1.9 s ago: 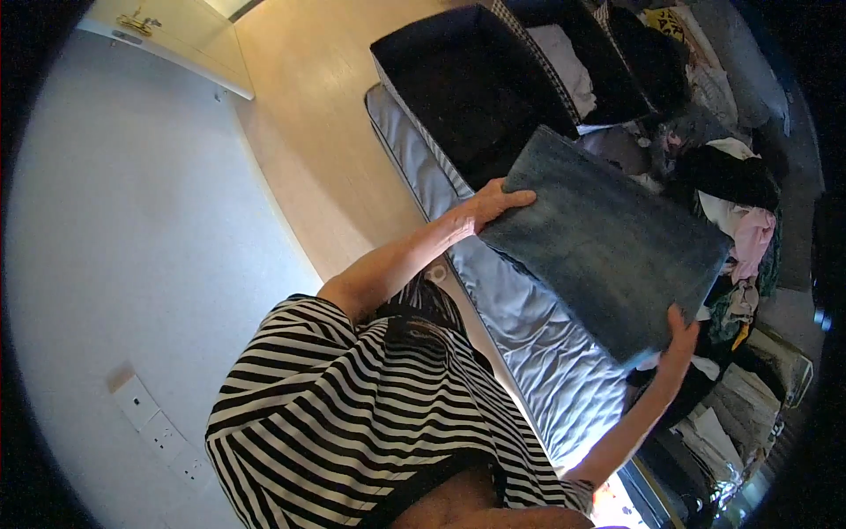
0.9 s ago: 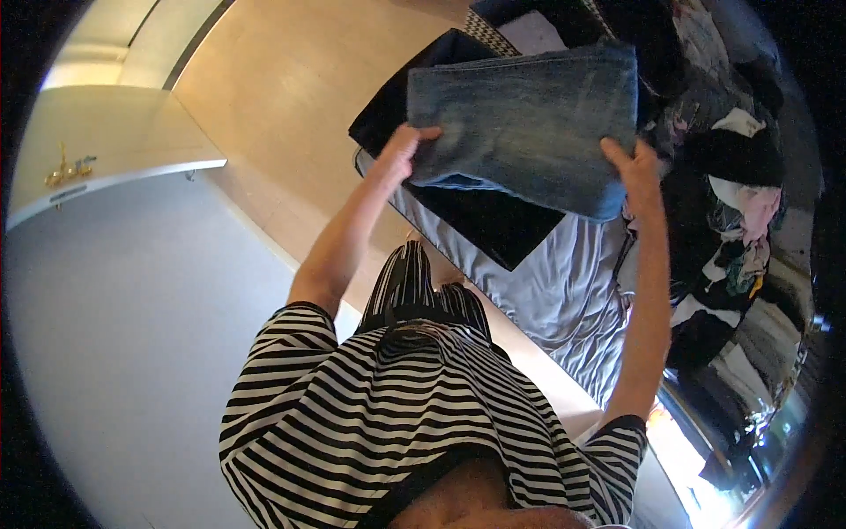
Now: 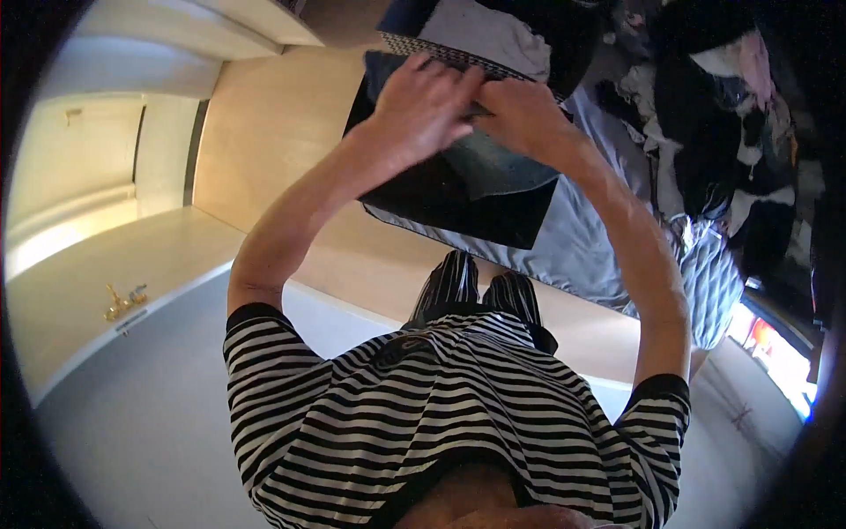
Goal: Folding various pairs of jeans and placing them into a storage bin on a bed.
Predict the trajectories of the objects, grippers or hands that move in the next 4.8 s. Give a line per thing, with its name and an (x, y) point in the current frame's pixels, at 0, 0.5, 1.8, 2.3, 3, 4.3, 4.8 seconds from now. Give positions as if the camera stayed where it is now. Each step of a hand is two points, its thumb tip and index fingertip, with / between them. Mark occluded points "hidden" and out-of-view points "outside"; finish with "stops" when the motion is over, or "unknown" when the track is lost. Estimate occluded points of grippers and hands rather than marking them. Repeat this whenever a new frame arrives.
folded blue jeans: (482, 148) (435, 132) (450, 164) (455, 159) (459, 141) stops
left hand: (466, 130)/(482, 71) (413, 107)/(406, 93) (383, 149)/(367, 141) (395, 119)/(387, 119) (409, 132)/(401, 109) (441, 193)/(449, 177) (637, 271)/(635, 259)
right hand: (478, 120)/(483, 105) (585, 136)/(551, 117) (541, 168)/(529, 179) (512, 166)/(519, 171) (513, 159)/(528, 145) (499, 183)/(497, 172) (652, 213)/(670, 197)

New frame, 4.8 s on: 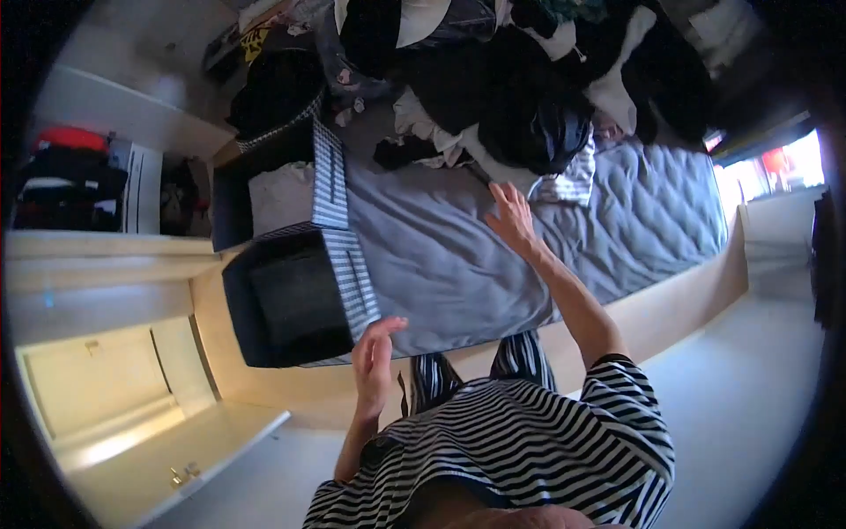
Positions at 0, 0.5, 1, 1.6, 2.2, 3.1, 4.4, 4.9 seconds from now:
black jeans: (447, 86) (447, 86) (447, 86) (459, 88) (467, 70) (470, 257) (565, 270) (561, 269)
crumpled dark navy garment: (539, 132) (539, 132) (562, 145) stops
left hand: (382, 334)/(391, 319) (718, 284)/(784, 242) (536, 177)/(537, 160) (432, 215)/(418, 203) (434, 214)/(419, 202) (428, 285)/(441, 272) (445, 279)/(451, 273) (485, 294)/(473, 298)
right hand: (491, 217)/(495, 186) (556, 137)/(545, 126) (590, 137)/(586, 127) (445, 129)/(443, 105) (472, 74)/(469, 59) (496, 288)/(499, 265) (671, 239)/(661, 234) (598, 274)/(598, 277)

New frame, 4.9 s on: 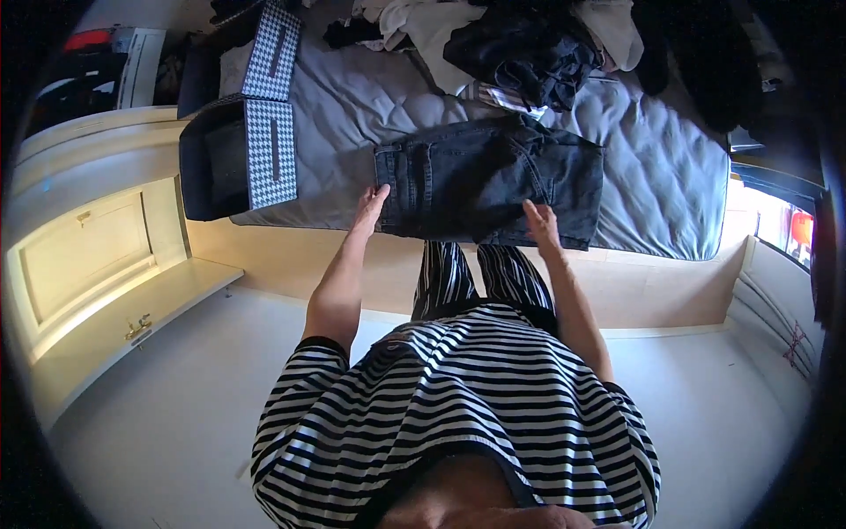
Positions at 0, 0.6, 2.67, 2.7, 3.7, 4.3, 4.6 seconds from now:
black jeans: (486, 183) (479, 178) (479, 178) (477, 178) (502, 181) (467, 178) (468, 179)
left hand: (389, 185)/(383, 188) (388, 185)/(377, 189) (415, 181)/(398, 162) (422, 185)/(404, 166) (420, 198)/(408, 190) (485, 227)/(482, 192) (515, 232)/(507, 194)
right hand: (525, 202)/(529, 206) (553, 162)/(553, 173) (509, 200)/(516, 204) (504, 200)/(512, 203) (650, 209)/(645, 202) (500, 192)/(500, 189) (508, 191)/(511, 188)

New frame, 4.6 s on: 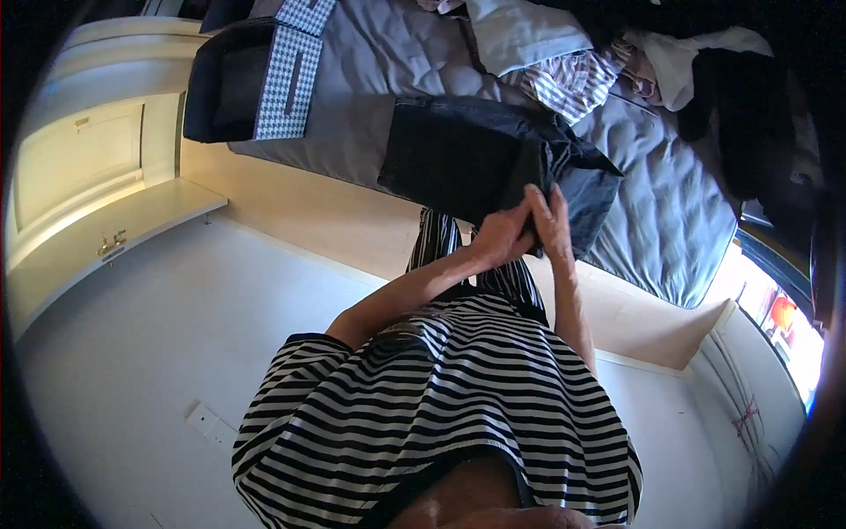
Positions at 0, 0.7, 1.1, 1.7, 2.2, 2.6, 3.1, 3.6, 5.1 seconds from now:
black jeans: (500, 165) (567, 196) (549, 191) (493, 167) (492, 171) (495, 172) (500, 173) (520, 174) (514, 172)
left hand: (524, 231)/(528, 192) (418, 138)/(415, 142) (391, 138)/(389, 133) (356, 111)/(355, 93) (454, 110)/(457, 106) (452, 100)/(451, 93) (446, 96)/(440, 92) (457, 98)/(451, 94) (497, 127)/(509, 110)
right hand: (530, 189)/(533, 187) (727, 349)/(726, 345) (732, 343)/(736, 338) (667, 259)/(668, 260) (661, 254)/(661, 255) (662, 251)/(664, 254) (653, 254)/(656, 253) (661, 235)/(672, 226) (643, 223)/(656, 210)

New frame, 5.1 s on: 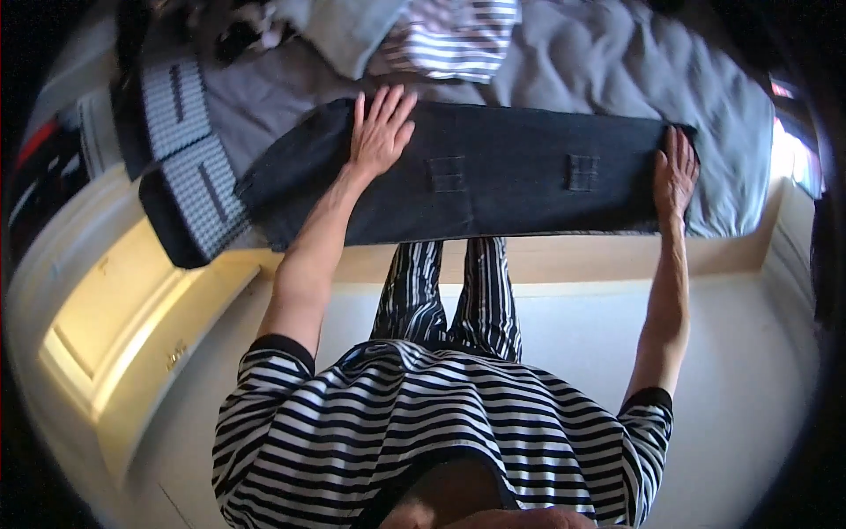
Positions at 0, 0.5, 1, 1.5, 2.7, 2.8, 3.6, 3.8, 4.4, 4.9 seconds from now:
black jeans: (456, 169) (440, 161) (382, 174) (369, 171) (473, 171) (472, 168) (500, 161) (521, 155) (481, 169) (546, 178)
left hand: (409, 124)/(412, 95) (425, 182)/(416, 156) (321, 201)/(306, 186) (297, 201)/(280, 185) (465, 178)/(468, 150) (461, 178)/(463, 150) (693, 171)/(677, 171) (692, 155)/(681, 156) (670, 122)/(660, 130) (677, 136)/(670, 128)
right hand: (662, 153)/(672, 129) (672, 159)/(694, 150) (431, 141)/(422, 119) (347, 103)/(348, 87) (685, 196)/(692, 188) (689, 196)/(689, 192) (669, 222)/(679, 219) (663, 231)/(672, 223) (643, 221)/(640, 211) (668, 223)/(666, 225)

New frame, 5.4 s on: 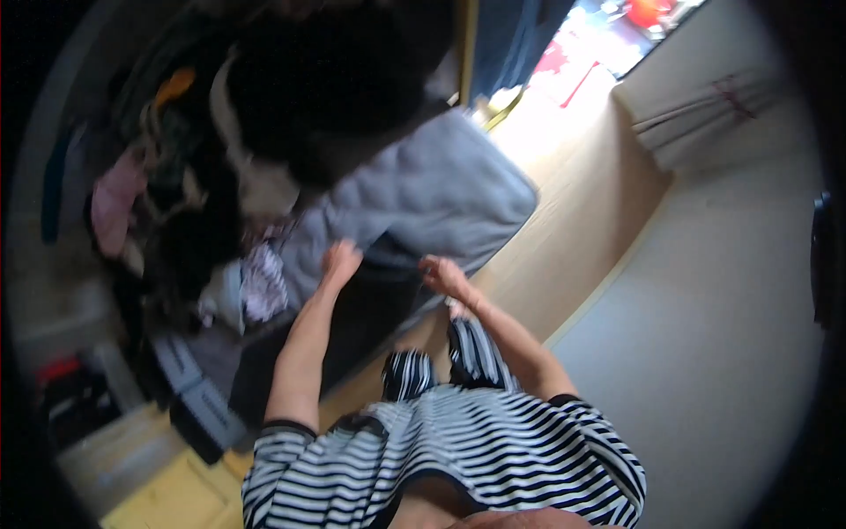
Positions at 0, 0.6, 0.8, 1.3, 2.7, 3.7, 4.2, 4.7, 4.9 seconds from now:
black jeans: (337, 331) (327, 336) (331, 331) (337, 325) (328, 339) (290, 370) stops
left hand: (356, 251)/(352, 249) (362, 243)/(366, 240) (367, 239)/(372, 235) (386, 219)/(387, 213) (372, 296)/(356, 289) (301, 373)/(307, 365) (297, 374)/(286, 371) (298, 355)/(282, 346) (303, 353)/(288, 345)
right hand: (423, 276)/(422, 265) (426, 280)/(429, 279) (423, 286)/(432, 281) (440, 289)/(440, 296) (413, 275)/(413, 269) (337, 380)/(333, 370) (340, 323)/(329, 305) (353, 307)/(359, 305) (318, 307)/(324, 303)

